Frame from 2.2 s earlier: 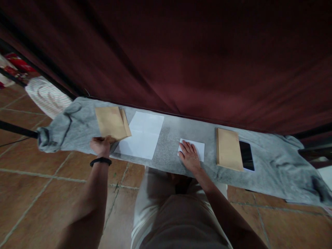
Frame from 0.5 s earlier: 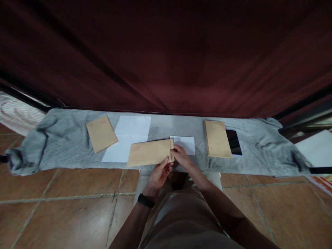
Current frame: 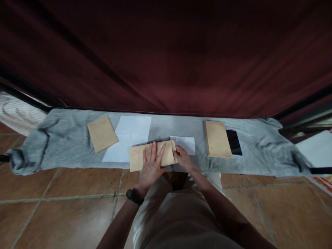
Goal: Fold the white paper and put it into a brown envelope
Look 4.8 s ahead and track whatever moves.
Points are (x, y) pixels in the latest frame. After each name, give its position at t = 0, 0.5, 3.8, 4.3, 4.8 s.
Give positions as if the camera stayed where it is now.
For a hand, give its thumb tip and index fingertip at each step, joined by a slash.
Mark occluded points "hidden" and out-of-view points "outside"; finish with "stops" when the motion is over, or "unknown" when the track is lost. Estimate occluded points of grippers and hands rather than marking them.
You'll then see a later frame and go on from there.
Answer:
brown paper envelope: (153, 155) (155, 157) (187, 184) (186, 186) (175, 169)
left hand: (165, 167)/(164, 148) (163, 166)/(163, 145) (183, 185)/(200, 180) (184, 187)/(200, 181) (173, 178)/(185, 162)

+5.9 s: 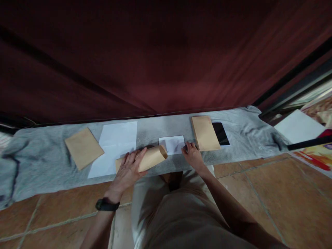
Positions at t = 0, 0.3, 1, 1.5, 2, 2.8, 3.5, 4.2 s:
brown paper envelope: (143, 160) (136, 159) (135, 161) (136, 160) (134, 159) (134, 161) (149, 156) (152, 156)
left hand: (145, 168)/(145, 149) (139, 168)/(138, 149) (139, 170)/(136, 151) (138, 170)/(136, 151) (139, 168)/(136, 150) (139, 168)/(137, 150) (151, 165)/(153, 145) (155, 165)/(156, 146)
right hand: (183, 149)/(185, 144) (179, 148)/(185, 142) (179, 146)/(184, 143) (180, 147)/(180, 146) (182, 145)/(181, 148) (180, 150)/(182, 154) (170, 154)/(168, 157) (171, 154)/(170, 155)

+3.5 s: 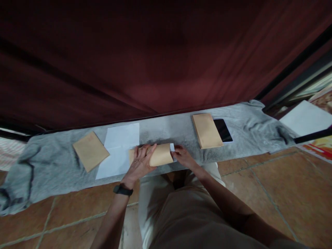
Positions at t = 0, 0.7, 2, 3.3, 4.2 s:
brown paper envelope: (152, 156) (155, 156) (166, 137) (170, 139) (171, 141)
left hand: (155, 165)/(155, 145) (158, 164)/(158, 145) (173, 152)/(171, 151) (179, 150)/(178, 141) (180, 137)/(178, 128)
right hand: (172, 153)/(170, 156) (173, 153)/(172, 154) (178, 152)/(179, 149) (179, 157)/(175, 150) (177, 157)/(174, 149)

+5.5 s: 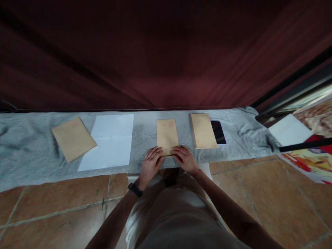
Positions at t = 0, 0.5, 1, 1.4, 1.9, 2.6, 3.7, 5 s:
brown paper envelope: (168, 137) (168, 136) (167, 137) (168, 137) (168, 136) (172, 132) (168, 132) (169, 132)
left hand: (163, 158)/(165, 154) (162, 156)/(164, 153) (169, 168)/(173, 159) (167, 167)/(170, 156) (165, 166)/(167, 155) (176, 161)/(176, 148) (170, 164)/(171, 152) (169, 148)/(163, 138)
right hand: (175, 157)/(171, 154) (175, 155)/(172, 154) (173, 160)/(167, 155) (175, 163)/(172, 154) (177, 152)/(177, 152) (175, 147)/(179, 149) (168, 160)/(168, 149) (175, 154)/(174, 144)

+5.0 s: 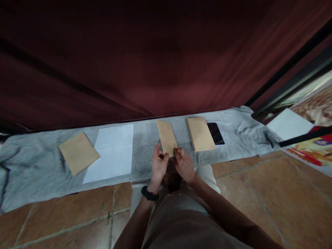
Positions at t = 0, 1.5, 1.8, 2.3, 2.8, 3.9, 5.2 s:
left hand: (168, 153)/(161, 144) (163, 161)/(162, 153) (173, 168)/(170, 157) (172, 168)/(170, 157) (176, 158)/(170, 147) (174, 140)/(171, 131) (175, 171)/(173, 159)
right hand: (175, 159)/(173, 149) (169, 168)/(166, 158) (174, 167)/(169, 157) (177, 166)/(175, 155) (177, 166)/(175, 156) (177, 166)/(175, 155) (171, 153)/(168, 146)

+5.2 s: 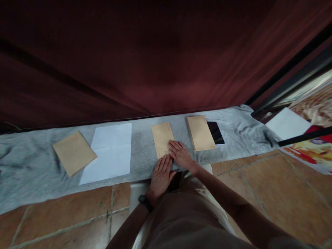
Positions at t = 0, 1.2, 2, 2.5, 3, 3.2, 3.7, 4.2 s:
brown paper envelope: (163, 140) (164, 141) (165, 141) (164, 141) (157, 133) (160, 132) (163, 141) (163, 141)
left hand: (175, 172)/(173, 159) (170, 172)/(170, 159) (169, 173)/(164, 161) (170, 169)/(165, 159) (164, 153)/(164, 151) (162, 151)/(162, 151) (164, 160)/(166, 164) (171, 170)/(167, 158)
right hand: (171, 153)/(167, 145) (173, 171)/(170, 159) (177, 167)/(175, 156) (179, 153)/(177, 151) (173, 150)/(170, 148) (176, 150)/(174, 148) (175, 155)/(173, 151) (177, 156)/(174, 150)

